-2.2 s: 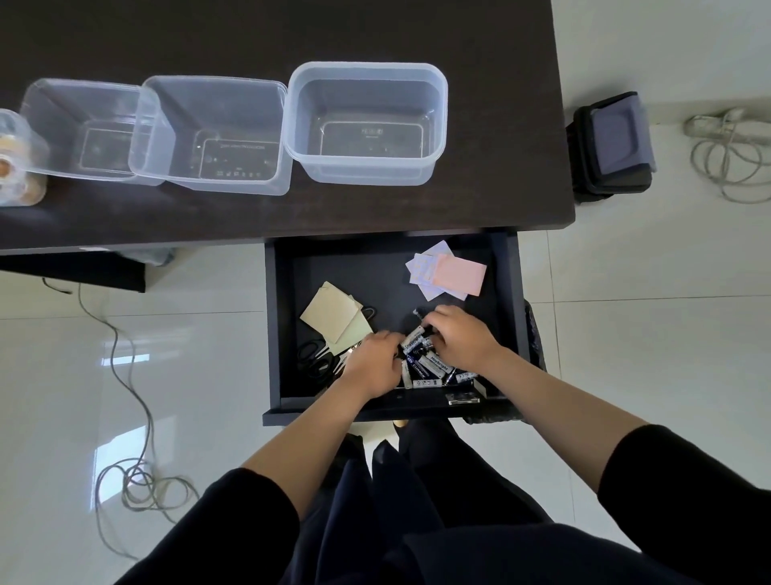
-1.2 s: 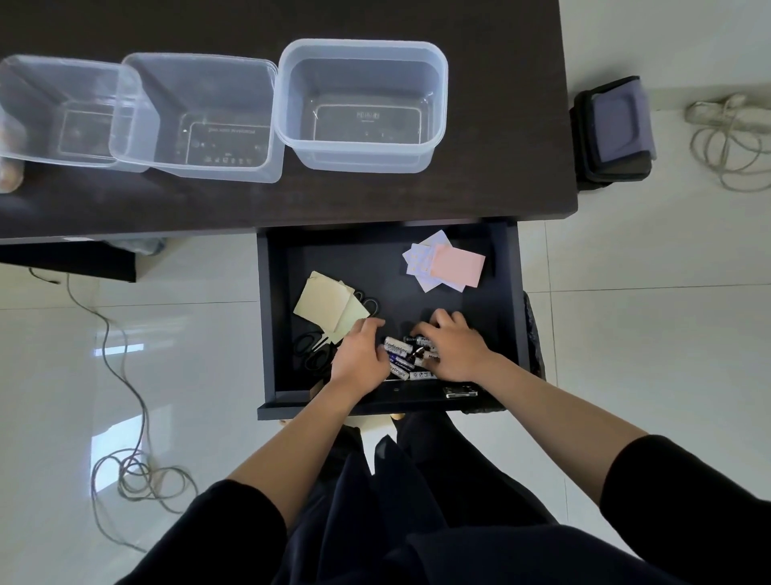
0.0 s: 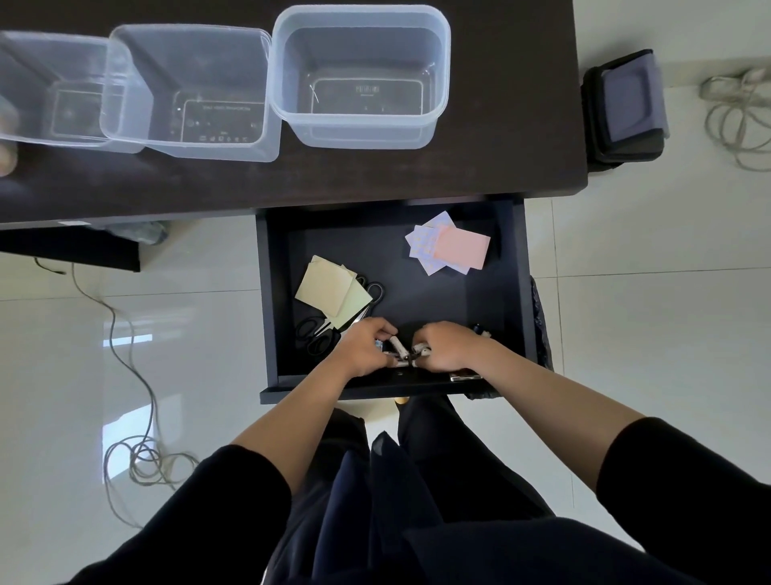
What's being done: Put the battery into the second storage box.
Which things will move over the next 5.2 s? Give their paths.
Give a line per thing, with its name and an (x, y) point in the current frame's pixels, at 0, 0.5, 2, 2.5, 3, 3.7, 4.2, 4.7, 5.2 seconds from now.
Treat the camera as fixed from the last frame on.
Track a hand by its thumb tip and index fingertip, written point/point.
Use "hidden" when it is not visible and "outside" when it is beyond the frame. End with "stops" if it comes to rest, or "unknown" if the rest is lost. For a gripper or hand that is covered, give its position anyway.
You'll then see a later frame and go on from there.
bunch of batteries: (393, 349) (396, 354) (318, 282) outside (32, 84) (62, 131) stops
bunch of batteries: (420, 351) (421, 352) (383, 272) (79, 124) (82, 88) (78, 103) (93, 108) stops
left hand: (397, 363)/(395, 335) (394, 362)/(400, 343) (322, 286)/(324, 289) (3, 135)/(8, 144) (24, 94)/(36, 102) outside/(3, 90) (176, 233)/(184, 219) (361, 351)/(361, 346) (364, 355)/(364, 341)
right hand: (417, 362)/(413, 346) (420, 365)/(416, 358) (361, 285)/(363, 275) (5, 131)/(18, 122) (40, 96)/(32, 92) (57, 97)/(23, 66) (178, 203)/(164, 186) (446, 330)/(445, 309) (461, 347)/(452, 336)

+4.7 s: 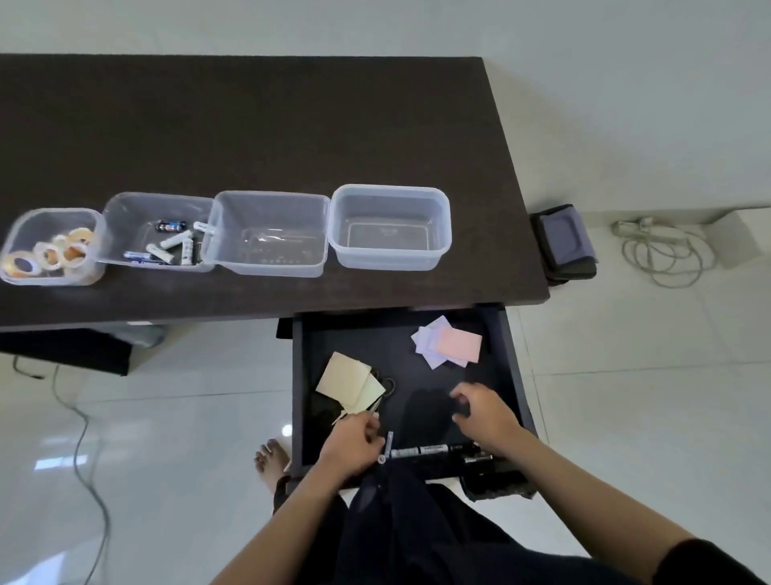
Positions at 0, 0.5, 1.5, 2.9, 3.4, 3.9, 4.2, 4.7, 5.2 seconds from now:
handful of white batteries: (396, 451) (395, 450) (400, 448) (413, 450) (409, 449) (395, 435) (359, 402) (240, 329) (108, 254)
handful of white and blue batteries: (438, 449) (438, 449) (434, 445) (442, 439) (438, 444) (440, 412) (434, 382) (271, 309) (149, 246)
left hand: (379, 438)/(379, 434) (379, 444)/(377, 431) (391, 457)/(394, 438) (405, 448)/(410, 444) (396, 448)/(411, 445) (385, 437)/(399, 431) (350, 412)/(367, 402) (231, 336)/(248, 327) (96, 259)/(116, 249)
right hand: (454, 416)/(451, 397) (465, 433)/(456, 424) (444, 439)/(427, 435) (440, 441)/(438, 439) (438, 449)/(438, 446) (440, 416)/(437, 407) (428, 386)/(429, 378) (272, 313)/(270, 317) (141, 254)/(154, 247)

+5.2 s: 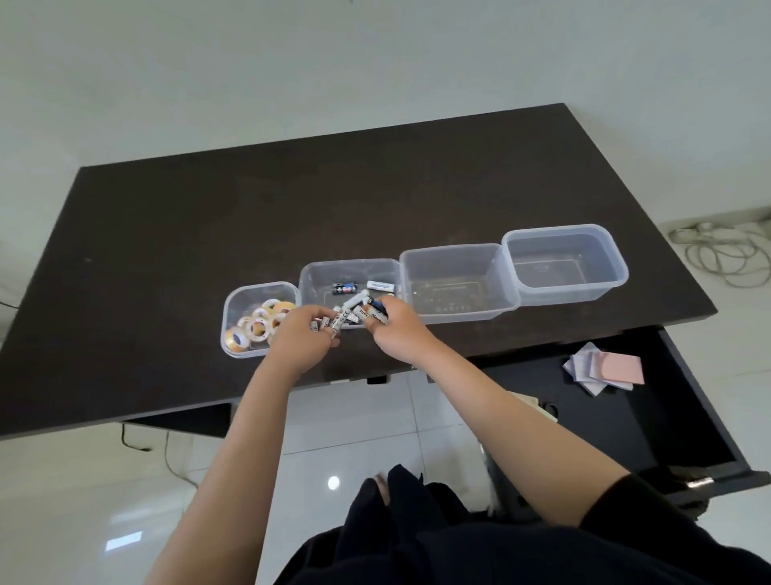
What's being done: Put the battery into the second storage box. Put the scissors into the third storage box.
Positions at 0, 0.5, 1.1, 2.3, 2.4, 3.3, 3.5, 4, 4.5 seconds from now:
handful of white batteries: (331, 322) (329, 287) (338, 291) hidden hidden hidden hidden hidden hidden
handful of white and blue batteries: (375, 310) (350, 276) (362, 282) hidden hidden hidden hidden hidden hidden
bunch of black-handled scissors: (558, 454) (558, 454) (558, 454) (558, 454) (558, 454) (558, 432) (543, 440) (544, 449) (576, 450)
black-handled scissors: (555, 437) (555, 437) (555, 437) (555, 437) (555, 437) (566, 443) (563, 445) (576, 451) (592, 452)
yellow sticky note pad: (525, 400) hidden hidden (523, 409) (523, 409) (554, 379) stops
green sticky note pad: hidden hidden hidden (547, 421) (547, 421) (571, 395) stops
left hand: (325, 328)/(336, 317) (323, 297)/(332, 288) (338, 292)/(341, 271) (540, 447)/(511, 420) (545, 450)/(513, 419) (530, 428)/(505, 397) (542, 464)/(516, 436) (549, 476)/(527, 453) (579, 466)/(556, 440)
right hand: (365, 318)/(367, 310) (347, 287)/(344, 274) (364, 284)/(354, 273) (581, 438)/(572, 418) (574, 436)/(565, 415) (587, 434)/(578, 416) (583, 446)/(547, 417) (592, 450)/(578, 422) (601, 458)/(596, 433)

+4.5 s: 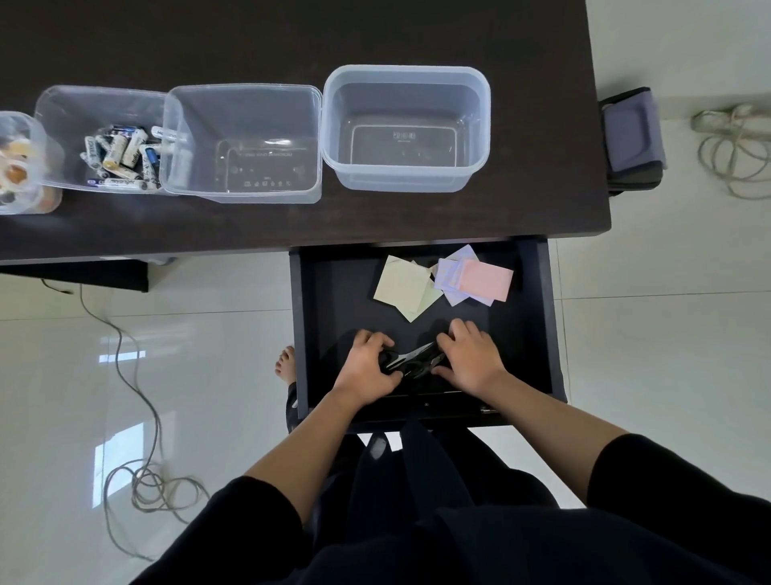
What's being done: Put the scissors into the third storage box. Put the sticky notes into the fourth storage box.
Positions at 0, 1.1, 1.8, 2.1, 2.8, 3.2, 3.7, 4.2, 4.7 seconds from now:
bunch of black-handled scissors: (395, 359) (394, 345) (255, 199) (250, 139) (259, 175) stops
black-handled scissors: (428, 361) (435, 353) (390, 257) (352, 248) (293, 149) (269, 152) (260, 159) stops
pink sticky note pad: (485, 280) (485, 280) (485, 280) (485, 280) (485, 280) (485, 280) (485, 280) (485, 280) (469, 273)
left hand: (401, 373)/(392, 345) (388, 351)/(391, 339) (209, 200)/(214, 183) (208, 126)/(219, 115) (200, 145)/(164, 65) (202, 184)/(162, 90) (209, 186)/(167, 101) (376, 314)/(378, 283) (429, 310)/(391, 262)
right hand: (433, 367)/(442, 342) (452, 365)/(458, 345) (394, 280)/(411, 250) (341, 273)/(361, 242) (260, 167)/(283, 132) (233, 156)/(263, 119) (243, 175)/(243, 156) (418, 306)/(423, 290) (464, 294)/(470, 256)

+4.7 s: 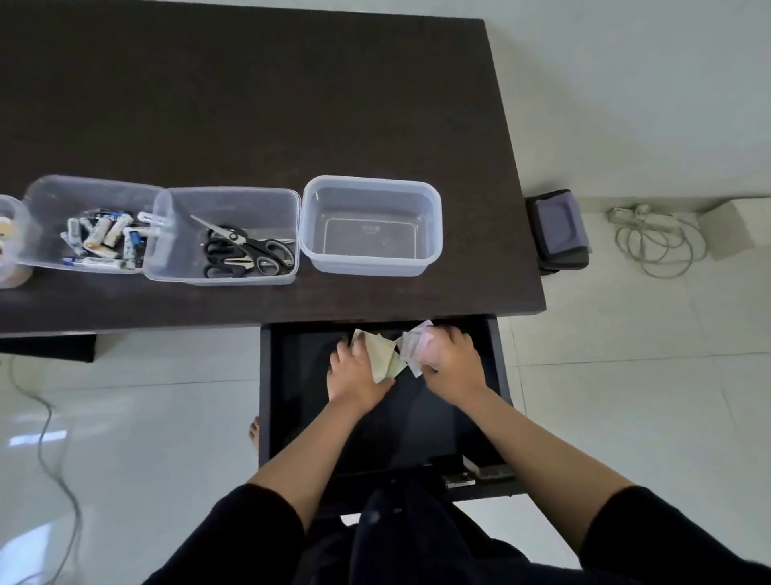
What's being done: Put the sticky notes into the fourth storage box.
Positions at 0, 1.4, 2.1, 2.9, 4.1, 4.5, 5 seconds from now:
yellow sticky note pad: (375, 353) (362, 419) (330, 421) (338, 419) (377, 396) (369, 409) (331, 435)
green sticky note pad: (393, 365) (385, 428) (371, 423) (399, 408) (379, 388) (372, 403) (331, 429)
lavender and green sticky note pad: (414, 347) (417, 406) hidden hidden (446, 413) (446, 413) (413, 405)
small lavender sticky note pad: (423, 330) (442, 391) (461, 401) stops
pink sticky note pad: (430, 346) (452, 406) (477, 423) stops
left hand: (394, 382)/(357, 335) (380, 450)/(343, 396) (363, 436)/(309, 404) (324, 427)/(320, 412) (361, 393)/(349, 370) (364, 428)/(358, 403) (321, 453)/(313, 422)
right hand: (427, 366)/(431, 330) (437, 414)/(455, 388) (384, 433)/(382, 392) (407, 394)/(401, 381) (378, 384)/(399, 365) (388, 383)/(391, 372) (401, 429)/(405, 385)

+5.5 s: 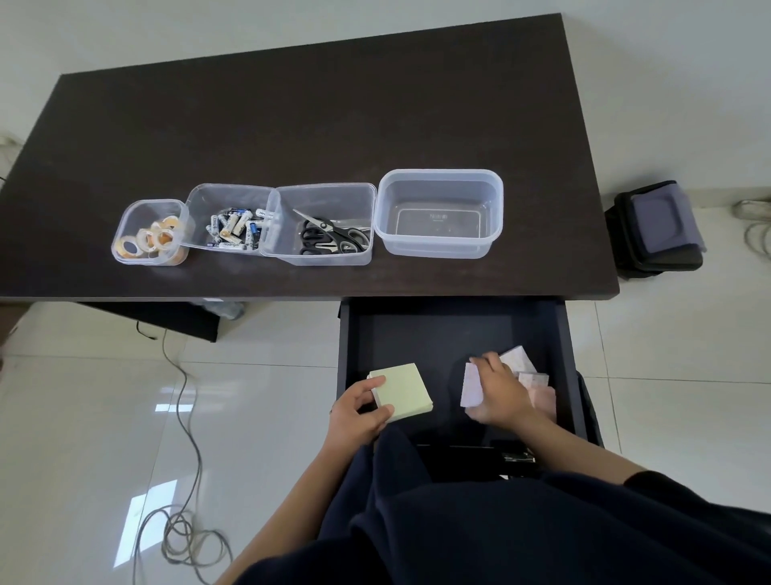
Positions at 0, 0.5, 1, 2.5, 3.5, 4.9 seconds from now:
yellow sticky note pad: (400, 396) (407, 395) (417, 396) (422, 387) (429, 381) (420, 374)
green sticky note pad: (400, 391) (409, 391) (416, 391) (422, 383) (429, 378) (420, 371)
lavender and green sticky note pad: (475, 385) (455, 371) (455, 363) (425, 376) (427, 374) (422, 368)
small lavender sticky note pad: (517, 361) (517, 361) (517, 361) (517, 361) (509, 367) (473, 356)
left hand: (388, 408)/(383, 381) (396, 408)/(392, 380) (404, 414)/(402, 382) (407, 379)/(411, 369) (415, 404)/(417, 365) (405, 396)/(414, 359)
right hand: (466, 409)/(472, 359) (456, 355)/(466, 344) (461, 347)/(454, 344) (426, 371)/(437, 335) (499, 366)/(513, 347) (480, 341)/(485, 338)

